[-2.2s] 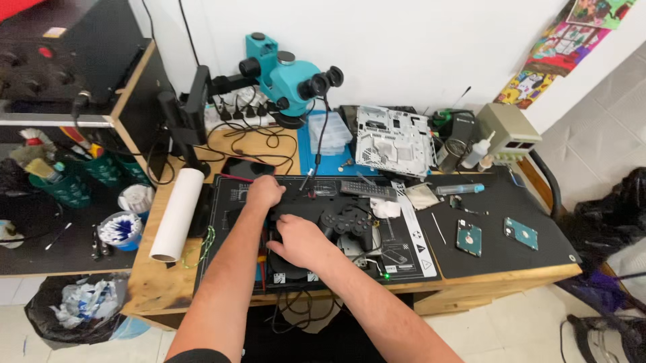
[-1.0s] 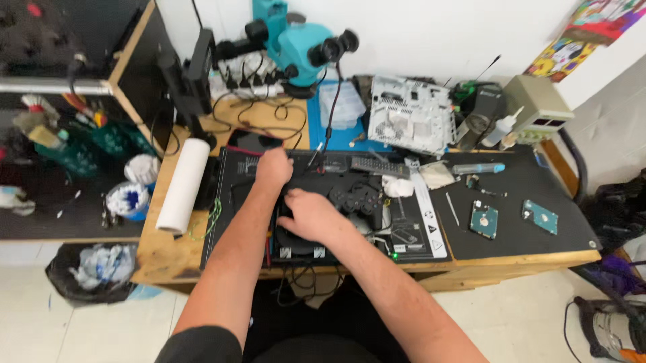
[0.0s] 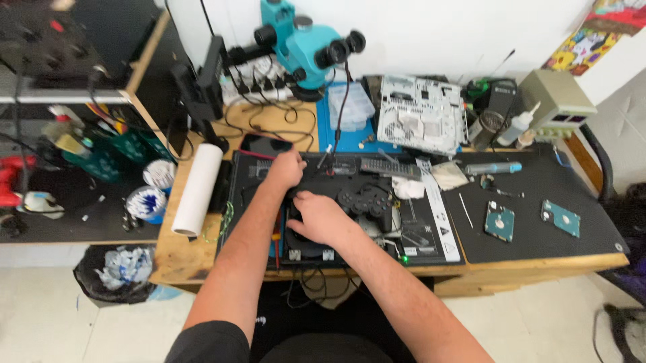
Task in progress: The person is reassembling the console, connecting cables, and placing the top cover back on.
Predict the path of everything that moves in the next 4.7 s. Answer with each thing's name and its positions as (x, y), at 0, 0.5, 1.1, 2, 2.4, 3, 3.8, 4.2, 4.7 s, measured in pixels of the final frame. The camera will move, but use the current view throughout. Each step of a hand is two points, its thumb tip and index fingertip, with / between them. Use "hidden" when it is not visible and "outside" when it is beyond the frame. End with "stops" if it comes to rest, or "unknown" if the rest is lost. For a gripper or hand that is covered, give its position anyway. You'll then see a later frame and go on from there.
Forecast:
left hand: (304, 162)/(300, 163) (306, 163)/(301, 161) (305, 159)/(300, 158) (307, 164)/(302, 165) (306, 168)/(302, 169) (303, 164)/(296, 177) (304, 165)/(293, 179) (305, 165)/(296, 170) (306, 167)/(295, 170)
right hand: (291, 225)/(296, 201) (291, 223)/(296, 201) (291, 224)/(297, 201) (294, 225)/(299, 204) (294, 221)/(298, 198) (288, 225)/(297, 195) (304, 215)/(296, 195) (301, 219)/(296, 194) (295, 233)/(295, 194)

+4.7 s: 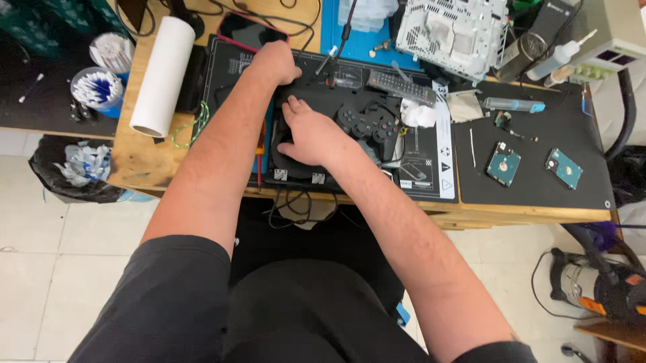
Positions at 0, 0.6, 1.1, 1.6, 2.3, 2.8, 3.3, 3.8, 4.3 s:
left hand: (300, 71)/(286, 72) (303, 64)/(285, 74) (302, 67)/(284, 80) (301, 67)/(282, 74) (301, 63)/(286, 73) (300, 63)/(286, 66) (303, 61)/(289, 64) (290, 63)/(283, 69) (297, 60)/(280, 65)
right hand: (281, 149)/(284, 102) (268, 166)/(285, 98) (268, 164)/(284, 100) (266, 160)/(284, 101) (268, 161)/(285, 98) (271, 153)/(284, 95) (297, 131)/(284, 97) (260, 157)/(282, 93) (254, 147)/(278, 86)

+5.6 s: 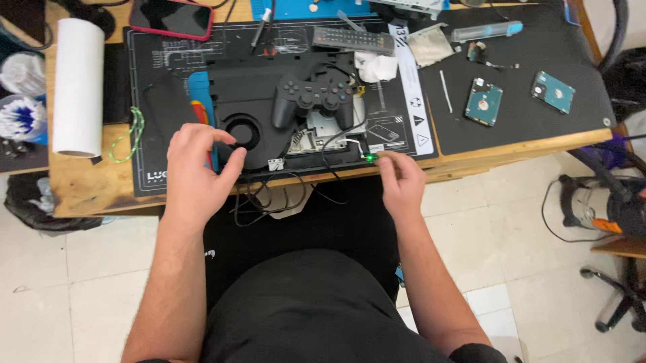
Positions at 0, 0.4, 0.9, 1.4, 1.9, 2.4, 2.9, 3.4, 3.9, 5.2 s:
left hand: (239, 147)/(233, 142) (233, 167)/(225, 158) (227, 147)/(241, 138) (228, 140)/(240, 136) (246, 146)/(232, 153) (239, 146)/(245, 141) (218, 144)/(219, 170) (244, 143)/(230, 125) (280, 152)/(250, 97) (266, 117)/(261, 88)
right hand: (382, 156)/(378, 154) (364, 160)/(353, 157) (370, 161)/(358, 161) (370, 162)/(358, 161) (361, 159)/(356, 184) (339, 169)/(333, 188) (406, 133)/(395, 167) (397, 135)/(395, 165) stops

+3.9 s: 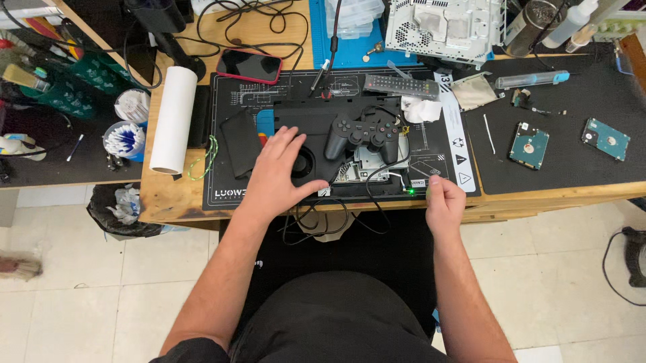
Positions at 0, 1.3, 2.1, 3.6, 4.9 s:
left hand: (326, 184)/(305, 137) (315, 153)/(314, 128) (312, 147)/(308, 120) (293, 167)/(291, 152) (331, 167)/(312, 143)
right hand: (433, 176)/(429, 204) (431, 177)/(428, 204) (429, 170)/(427, 195) (340, 197)/(338, 181) (446, 161)/(444, 168)

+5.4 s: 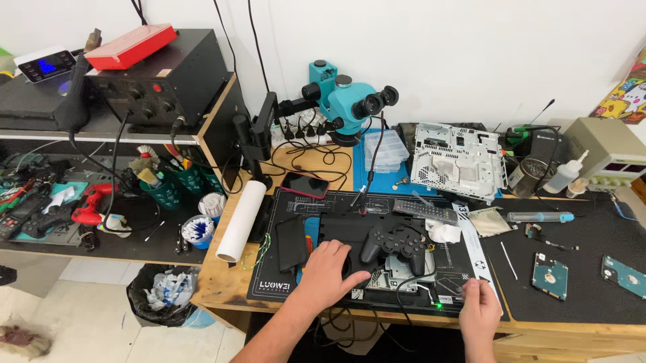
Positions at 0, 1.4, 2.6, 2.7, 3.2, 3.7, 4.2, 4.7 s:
left hand: (368, 273)/(350, 249) (365, 273)/(354, 249) (357, 270)/(347, 242) (349, 273)/(341, 244) (321, 276)/(318, 276) (303, 274)/(307, 282) stops
right hand: (475, 281)/(463, 292) (469, 276)/(456, 289) (467, 277)/(455, 293) (467, 282)/(457, 300) (467, 281)/(455, 292) (466, 279)/(456, 293) stops

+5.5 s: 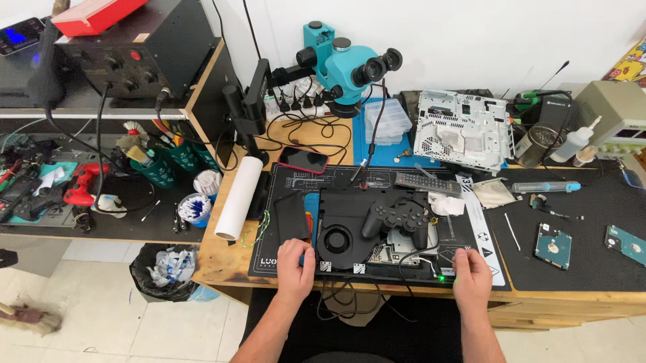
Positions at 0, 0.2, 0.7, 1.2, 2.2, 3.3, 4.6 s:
black game controller: (397, 218) (397, 218) (397, 218) (397, 218) (397, 218) (392, 270) (385, 282)
left hand: (310, 249)/(311, 259) (310, 249)/(311, 260) (309, 249)/(311, 260) (309, 248)/(311, 260) (360, 239)/(352, 227) (363, 281)/(360, 254) (364, 295)/(367, 270)
right hand: (462, 251)/(455, 264) (462, 251)/(455, 264) (461, 250)/(454, 264) (460, 250)/(454, 263) (434, 245)/(442, 238) (397, 282)/(430, 243) (390, 296)/(403, 251)

